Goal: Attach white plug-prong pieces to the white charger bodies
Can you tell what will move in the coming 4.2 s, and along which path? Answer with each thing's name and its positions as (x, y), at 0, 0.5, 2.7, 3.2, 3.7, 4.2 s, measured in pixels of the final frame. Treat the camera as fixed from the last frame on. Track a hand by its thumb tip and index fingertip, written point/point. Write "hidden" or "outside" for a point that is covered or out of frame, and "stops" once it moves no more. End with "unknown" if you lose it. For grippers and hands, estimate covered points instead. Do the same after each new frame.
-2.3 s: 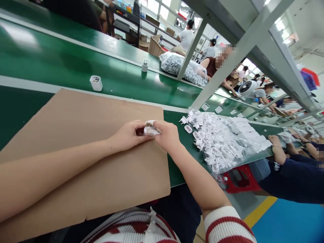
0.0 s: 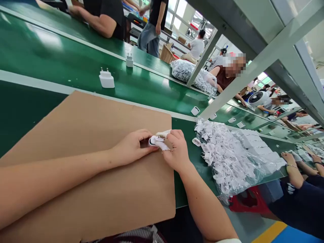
white charger body: (153, 141) (148, 142) hidden (123, 88) stops
white plug-prong piece: (158, 140) (155, 139) hidden (119, 79) stops
white charger body: (195, 111) (195, 111) (195, 111) (172, 102) (167, 152) (153, 147)
white plug-prong piece: hidden hidden (191, 141) (179, 129) (171, 133) (161, 142)
right hand: (163, 144)/(160, 144) (163, 143)/(161, 144) (194, 144)/(191, 138) (185, 131)/(183, 124) (175, 138)/(174, 129) (162, 142)/(162, 138)

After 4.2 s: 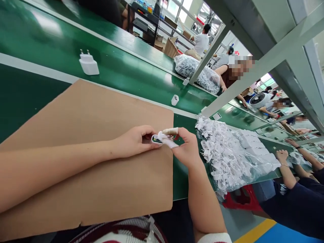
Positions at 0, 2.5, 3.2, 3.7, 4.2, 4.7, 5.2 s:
white charger body: (156, 140) hidden outside stops
white plug-prong piece: (162, 136) hidden outside stops
white charger body: (175, 100) (147, 89) (149, 131) (151, 133) (150, 132) stops
white plug-prong piece: hidden hidden (158, 167) (169, 135) (158, 128) (150, 132) (149, 131)
left hand: (161, 146)/(158, 140) (159, 94)/(157, 89) (154, 138)/(151, 132) (153, 140)/(154, 127) (153, 143)/(154, 120) (155, 141)/(152, 136) (155, 140)/(150, 136)
right hand: (163, 137)/(164, 132) (197, 137)/(193, 131) (158, 165)/(153, 154) (166, 138)/(169, 127) (162, 129)/(162, 123) (159, 136)/(154, 138) (159, 136)/(155, 138)

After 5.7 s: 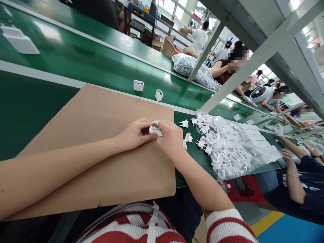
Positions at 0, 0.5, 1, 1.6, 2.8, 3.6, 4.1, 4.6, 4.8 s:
white charger body: (152, 130) (154, 136) (171, 97) (88, 76) stops
white plug-prong piece: (156, 128) (158, 131) (173, 92) (87, 68) stops
white charger body: (138, 86) (138, 86) (138, 86) (117, 72) (152, 123) (137, 137) (130, 136) (132, 137) (137, 137)
white plug-prong piece: hidden hidden (187, 124) (190, 119) (186, 127) (138, 134) (124, 132) (132, 135) (139, 134)
left hand: (159, 135)/(154, 133) (160, 136)/(155, 134) (167, 103)/(167, 97) (128, 76)/(118, 71) (152, 129)/(151, 111) (149, 143)/(147, 140) (148, 142)/(145, 143) stops
right hand: (160, 133)/(153, 128) (160, 134)/(154, 130) (186, 130)/(182, 121) (179, 122)/(181, 120) (172, 127)/(170, 122) (152, 138)/(149, 141) (152, 137)/(147, 138) (153, 139)/(146, 140) (151, 139)/(149, 138)

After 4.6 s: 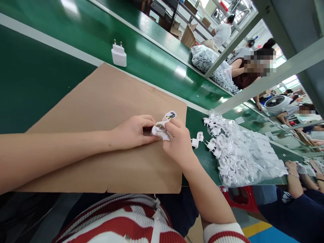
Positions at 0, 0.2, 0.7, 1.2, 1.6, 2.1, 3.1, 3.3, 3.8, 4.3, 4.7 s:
white charger body: (155, 131) (157, 131) (152, 70) (71, 17) stops
white plug-prong piece: (159, 129) (162, 128) (152, 64) outside stops
white charger body: (170, 117) (170, 117) (170, 117) (169, 118) (169, 130) (168, 131) (166, 129) (167, 125) (145, 69) (60, 26) (60, 26)
white plug-prong piece: hidden hidden (196, 141) (205, 127) (203, 127) (177, 128) (177, 128) (181, 122) (151, 59) (144, 53) (144, 53)
white charger body: hidden hidden hidden (217, 94) (217, 94) (217, 94) (217, 94) (217, 94) (217, 94) (197, 81) (220, 102)
white plug-prong piece: hidden hidden hidden hidden hidden hidden (204, 138) (202, 136) (198, 131) (179, 131) (201, 125)
left hand: (161, 137)/(156, 136) (162, 138)/(156, 136) (159, 78)/(148, 70) (178, 114)/(170, 100) (176, 138)/(173, 127) (175, 138)/(170, 133) (177, 137)/(169, 133) (177, 130)/(171, 124) (153, 74)/(150, 66) (188, 95)/(181, 84) (184, 101)/(184, 95)
right hand: (165, 134)/(159, 134) (164, 133)/(162, 132) (196, 146)/(188, 137) (195, 127)/(194, 119) (190, 122)/(191, 118) (177, 131)/(175, 128) (173, 132)/(172, 124) (191, 127)/(192, 117) (194, 134)/(194, 126) (174, 133)/(176, 121) (191, 125)/(191, 119)

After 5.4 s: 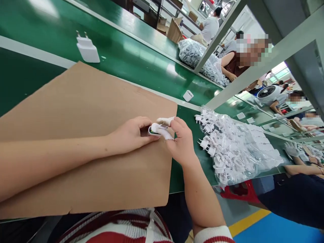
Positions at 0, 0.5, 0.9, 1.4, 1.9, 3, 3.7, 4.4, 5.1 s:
white charger body: (153, 131) (151, 130) (151, 129) (149, 129) (150, 129) (103, 39) (72, 32) stops
white plug-prong piece: (157, 128) (155, 128) (155, 127) (153, 127) (152, 126) (105, 32) (65, 16) stops
white charger body: (188, 96) (188, 96) (188, 96) (188, 96) (188, 96) (188, 96) (171, 112) (153, 129) (153, 127)
white plug-prong piece: hidden hidden hidden hidden hidden (199, 142) (151, 121) (170, 118) (163, 121)
left hand: (160, 135)/(156, 133) (159, 135)/(154, 135) (159, 135)/(153, 134) (159, 135)/(151, 135) (160, 135)/(152, 134) (124, 63)/(122, 56) (144, 71)/(137, 61) (156, 134)/(157, 115) (158, 134)/(154, 124)
right hand: (165, 129)/(161, 130) (163, 132)/(159, 135) (161, 130)/(158, 133) (162, 134)/(155, 132) (163, 133)/(158, 132) (207, 147)/(200, 140) (148, 126)/(155, 125) (169, 125)/(169, 111) (164, 125)/(163, 116)

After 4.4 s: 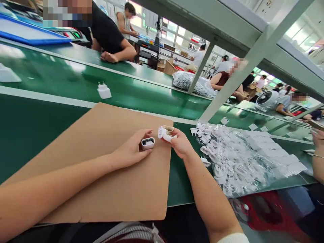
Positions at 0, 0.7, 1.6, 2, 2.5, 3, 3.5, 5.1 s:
white plug-prong piece: (162, 132) (156, 136) (154, 136) (155, 138) (153, 139) (154, 139) (154, 138) hidden
left hand: (152, 148)/(153, 132) (153, 147)/(152, 140) (156, 147)/(155, 135) (152, 146)/(153, 142) (153, 146)/(153, 144) (152, 146)/(152, 145) (153, 145)/(151, 146) unknown
right hand: (161, 138)/(162, 128) (157, 138)/(156, 131) (161, 139)/(158, 140) (161, 140)/(158, 140) (161, 143)/(156, 144) (163, 143)/(154, 141) (162, 143)/(155, 143) (206, 141)/(211, 141)

